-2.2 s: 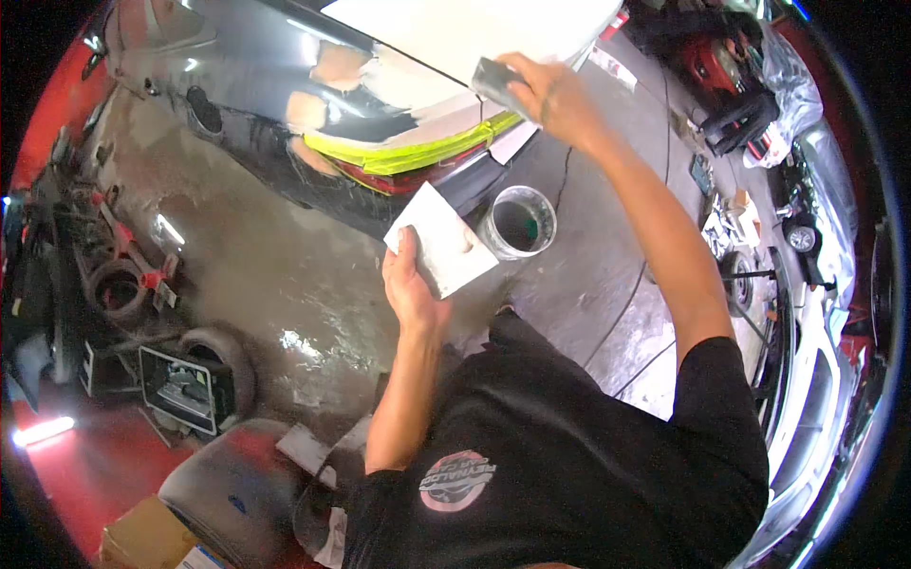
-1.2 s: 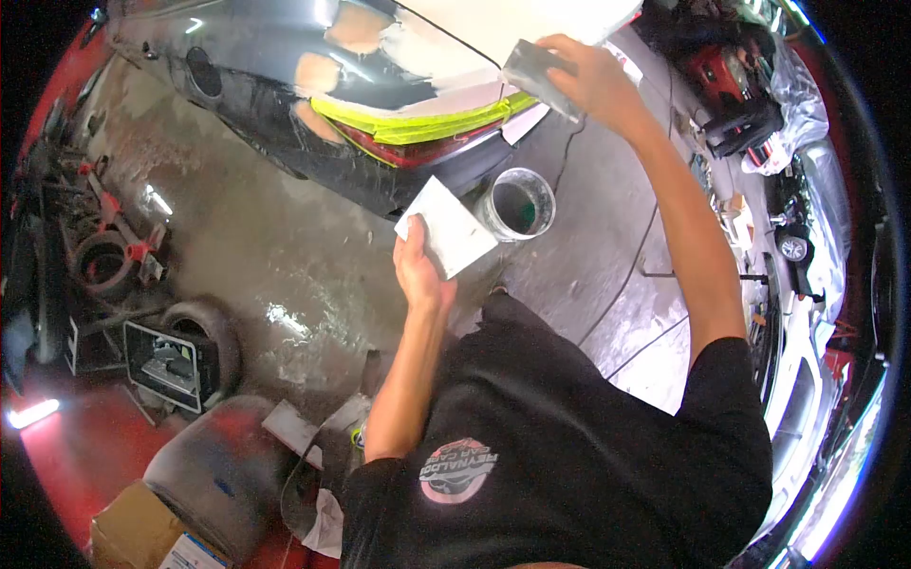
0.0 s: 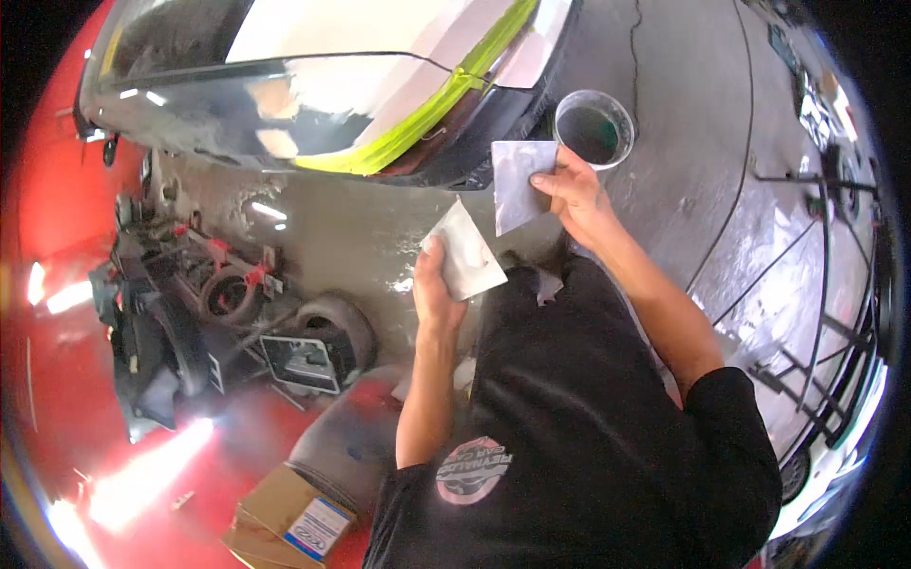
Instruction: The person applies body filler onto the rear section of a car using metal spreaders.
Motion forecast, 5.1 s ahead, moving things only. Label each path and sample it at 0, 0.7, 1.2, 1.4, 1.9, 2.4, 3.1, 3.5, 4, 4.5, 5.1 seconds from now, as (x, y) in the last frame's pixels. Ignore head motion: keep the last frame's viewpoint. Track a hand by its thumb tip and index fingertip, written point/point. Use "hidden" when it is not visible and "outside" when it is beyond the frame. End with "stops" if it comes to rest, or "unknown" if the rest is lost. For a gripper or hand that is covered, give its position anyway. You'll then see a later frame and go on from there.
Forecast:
metal spreader with a blob of filler: (464, 252) (382, 235) (393, 253) (384, 246) (375, 248) (370, 249) (369, 247) (367, 247) (397, 235) (398, 242) (432, 209)
plain metal spreader: (524, 184) (470, 212) (470, 200) (451, 187) (441, 164) (441, 157) (432, 158) (428, 165) (448, 234) (465, 245) (492, 288)
left hand: (435, 237)/(450, 225) (372, 208)/(391, 203) (388, 217)/(402, 216) (378, 214)/(389, 208) (371, 220)/(381, 219) (367, 221)/(376, 219) (366, 223)/(376, 219) (363, 222)/(374, 218) (390, 207)/(403, 205) (390, 204)/(403, 208) (384, 179)/(407, 175)
right hand: (536, 176)/(524, 149) (482, 211)/(486, 189) (481, 206)/(486, 188) (464, 191)/(472, 174) (452, 168)/(465, 153) (450, 162)/(465, 147) (442, 164)/(459, 145) (437, 173)/(452, 154) (451, 254)/(451, 237) (449, 279)/(444, 257) (492, 317)/(479, 296)

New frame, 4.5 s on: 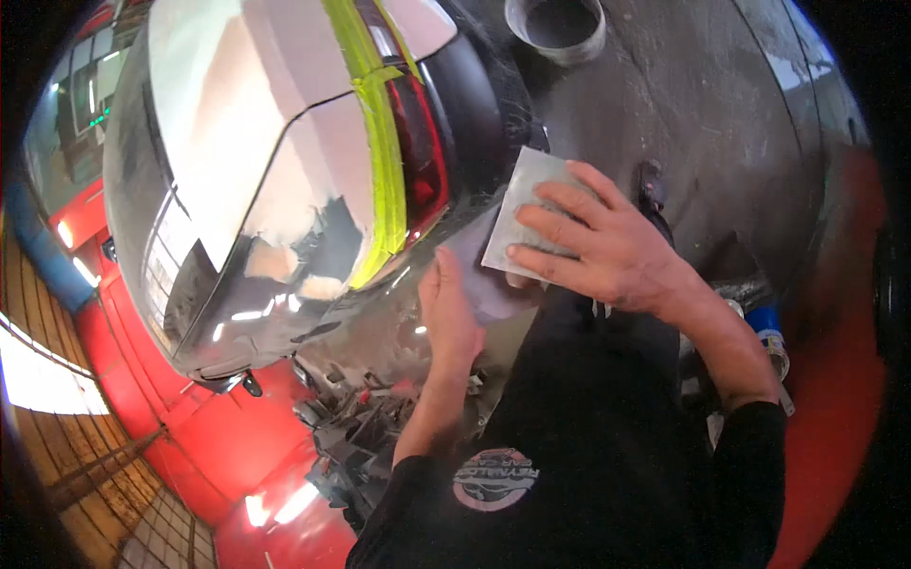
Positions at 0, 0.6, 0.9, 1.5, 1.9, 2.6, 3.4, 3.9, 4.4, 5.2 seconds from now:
metal spreader with a blob of filler: (484, 277) (442, 214) (497, 196) (438, 275) (377, 269) (397, 130) (509, 51) (502, 86) (505, 94) (505, 94)
plain metal spreader: (538, 213) (615, 230) (591, 273) (523, 288) (591, 255) (475, 11) outside outside (432, 21) (427, 24)
left hand: (434, 249)/(458, 240) (350, 241)/(386, 211) (451, 202)/(487, 169) (365, 312)/(432, 248) (306, 317)/(345, 263) (341, 144)/(369, 122) (496, 66)/(498, 67) (501, 100)/(483, 99) (501, 108)/(487, 103) (506, 105)/(492, 102)
right hand: (562, 268)/(527, 250) (649, 266)/(608, 256) (660, 309)/(581, 338) (585, 336)/(508, 339) (645, 287)/(574, 282) (578, 44)/(447, 54) outside outside (457, 34)/(434, 28) (455, 35)/(432, 32)

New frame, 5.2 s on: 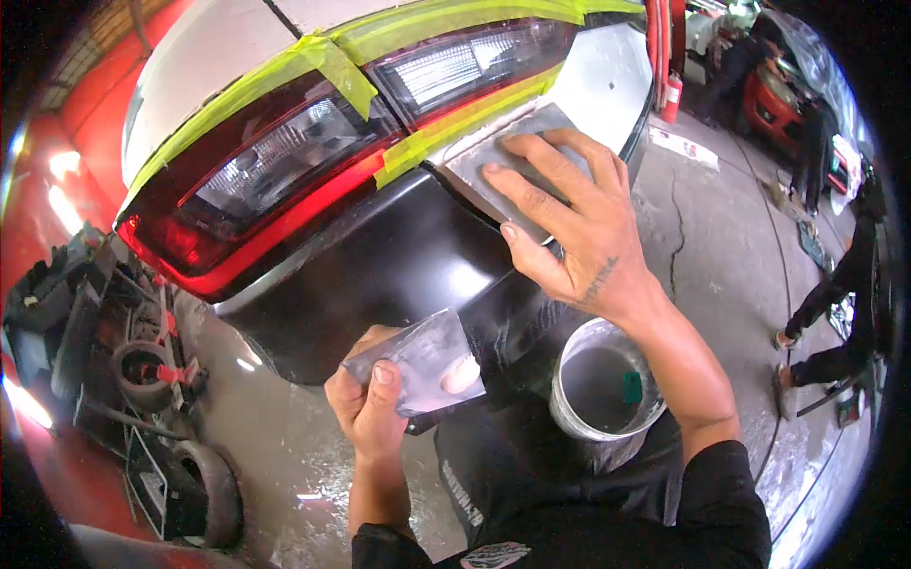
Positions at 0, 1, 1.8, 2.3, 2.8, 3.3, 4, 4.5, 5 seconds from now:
metal spreader with a blob of filler: (419, 364) (425, 364) (422, 361) (424, 359) (421, 361) (419, 361) (499, 305) (478, 286) (434, 304)
plain metal spreader: (515, 168) (540, 147) (563, 136) (532, 156) (514, 167) (509, 173) (587, 285) (588, 301) (564, 133)
left hand: (386, 373)/(398, 344) (388, 366)/(397, 335) (381, 364)/(388, 335) (383, 363)/(391, 334) (384, 367)/(393, 336) (384, 368)/(395, 337) (438, 291)/(453, 265) (428, 284)/(436, 263) (377, 306)/(379, 278)
right hand: (512, 232)/(500, 179) (543, 202)/(526, 149) (560, 190)/(549, 138) (525, 213)/(518, 164) (505, 233)/(496, 178) (501, 238)/(487, 188) (615, 318)/(588, 288) (604, 353)/(574, 331) (570, 168)/(553, 135)

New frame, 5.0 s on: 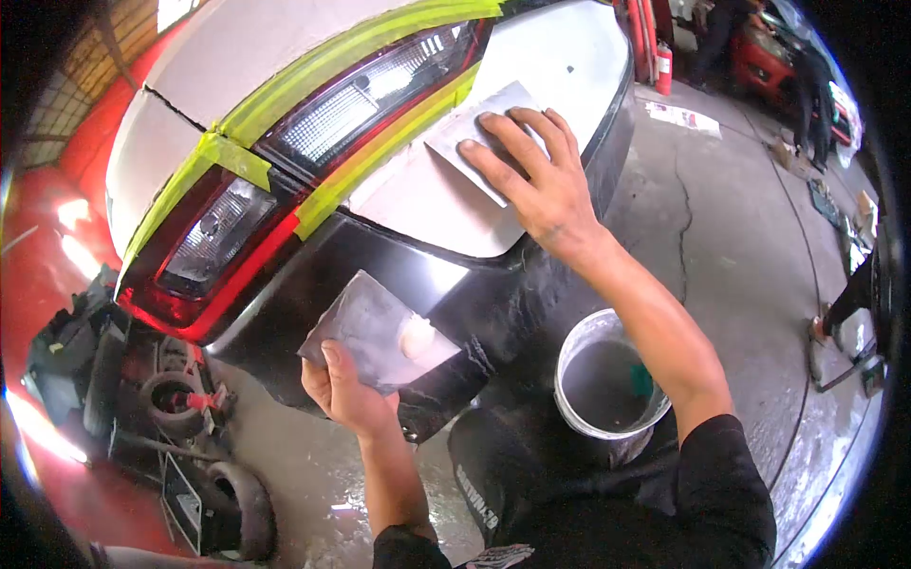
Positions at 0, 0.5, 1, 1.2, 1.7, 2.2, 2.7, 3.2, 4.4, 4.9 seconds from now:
metal spreader with a blob of filler: (376, 334) (377, 336) (378, 336) (379, 337) (377, 342) (372, 348) (373, 351) (360, 358) (351, 369) (337, 376)
plain metal spreader: (485, 142) (480, 148) (473, 144) (496, 165) (483, 133) (460, 133) (446, 139) (420, 155) (387, 182) (374, 195)
left hand: (319, 343)/(327, 314) (324, 347)/(330, 314) (324, 349)/(331, 314) (324, 349)/(331, 314) (325, 352)/(341, 315) (327, 355)/(349, 324) (329, 358)/(345, 320) (328, 365)/(350, 325) (319, 368)/(338, 333) (310, 374)/(334, 340)
right hand: (502, 177)/(471, 148) (496, 185)/(465, 154) (493, 182)/(461, 153) (512, 197)/(478, 163) (520, 171)/(489, 139) (505, 160)/(470, 132) (489, 170)/(453, 138) (465, 187)/(424, 154) (434, 222)/(392, 184) (420, 235)/(380, 200)

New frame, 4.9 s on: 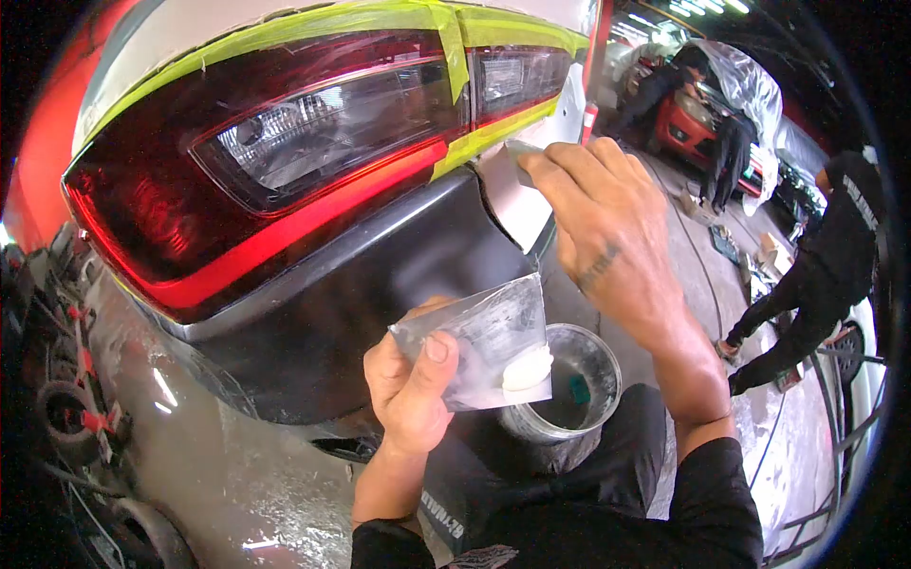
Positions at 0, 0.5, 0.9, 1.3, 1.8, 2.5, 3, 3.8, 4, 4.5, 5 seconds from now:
metal spreader with a blob of filler: (478, 346) (475, 349) (469, 350) (466, 324) (444, 314) (450, 315) (449, 319) (447, 319) (446, 320) (444, 321) (438, 325)
plain metal spreader: (524, 159) (504, 178) (499, 186) (576, 271) (589, 215) (546, 174) (547, 169) (560, 156) (563, 152) (572, 141) (580, 136)
left hand: (442, 347)/(456, 306) (437, 348)/(466, 313) (430, 357)/(449, 314) (402, 328)/(417, 292) (375, 317)/(379, 292) (386, 321)/(386, 283) (387, 327)/(385, 290) (391, 329)/(374, 293) (391, 326)/(375, 293) (387, 320)/(371, 293) (383, 327)/(372, 295)
right hand: (559, 206)/(537, 165) (541, 227)/(521, 184) (534, 236)/(515, 193) (602, 334)/(602, 300) (587, 259)/(584, 228) (554, 230)/(534, 186) (556, 227)/(543, 187) (569, 205)/(555, 170) (573, 196)/(559, 164) (584, 181)/(568, 154) (591, 167)/(575, 145)

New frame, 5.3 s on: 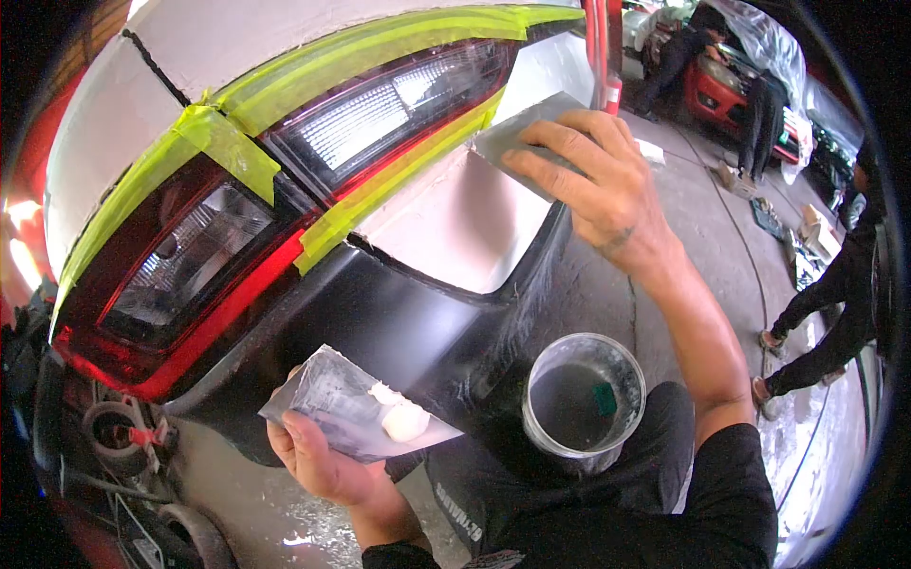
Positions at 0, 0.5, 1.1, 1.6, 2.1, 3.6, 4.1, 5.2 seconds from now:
metal spreader with a blob of filler: (350, 407) (353, 400) (371, 370) (363, 391) (364, 400) (376, 402) stops
plain metal spreader: (531, 144) (558, 128) (505, 374) (503, 195) (488, 215) (455, 243) (432, 236) (470, 247)
left hand: (279, 422)/(290, 379) (282, 414)/(285, 371) (311, 385)/(321, 358) (293, 407)/(300, 370) (296, 417)/(295, 385) (309, 430)/(302, 388) (316, 431)/(309, 386) (308, 421)/(308, 384)
right hand: (554, 182)/(520, 158) (572, 160)/(544, 135) (527, 415)/(504, 403) (514, 246)/(496, 213) (502, 249)/(479, 216) (471, 277)/(447, 250) (456, 287)/(430, 254) (494, 284)/(463, 256)

